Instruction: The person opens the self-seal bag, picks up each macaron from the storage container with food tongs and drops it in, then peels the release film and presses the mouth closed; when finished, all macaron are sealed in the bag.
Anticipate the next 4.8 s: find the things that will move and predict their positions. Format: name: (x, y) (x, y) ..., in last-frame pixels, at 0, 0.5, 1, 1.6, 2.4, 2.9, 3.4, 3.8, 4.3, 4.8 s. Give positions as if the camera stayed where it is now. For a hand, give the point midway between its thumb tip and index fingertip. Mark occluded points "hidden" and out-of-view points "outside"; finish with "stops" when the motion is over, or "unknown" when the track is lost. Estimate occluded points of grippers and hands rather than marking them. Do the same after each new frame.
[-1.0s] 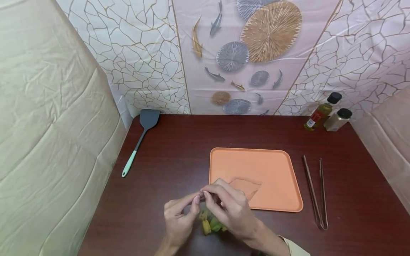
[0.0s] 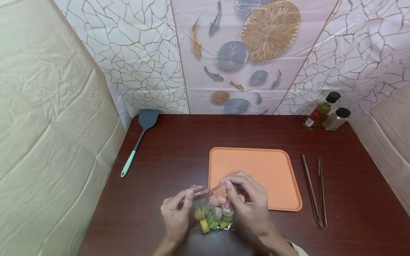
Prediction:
clear self-seal bag of macarons: (215, 209) (215, 204) (212, 198) (199, 187) (189, 185) (190, 184) (188, 184) (189, 184) (187, 180) (185, 173)
thin clear release film strip: (217, 187) (236, 182) (250, 179) (254, 165) (295, 176) (298, 183) (289, 181) stops
left hand: (201, 188) (197, 183) (191, 175) (176, 161) (169, 157) (169, 157) (171, 155) (173, 155) (169, 152) (167, 149)
right hand: (228, 182) (258, 175) (282, 173) (287, 158) (325, 153) (311, 163) (280, 155) (216, 163) (217, 163) (212, 152)

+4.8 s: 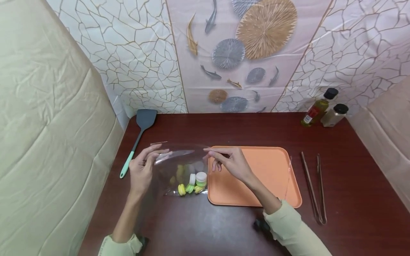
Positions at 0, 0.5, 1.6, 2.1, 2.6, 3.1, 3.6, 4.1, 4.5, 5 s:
left hand: (165, 149) (166, 153) (172, 158) (173, 152) (173, 154) (175, 156) (175, 156) (174, 155) (172, 155) (169, 143)
right hand: (211, 151) (212, 152) (215, 161) (207, 158) (187, 161) (192, 162) (198, 160) (206, 158) (209, 158) (205, 147)

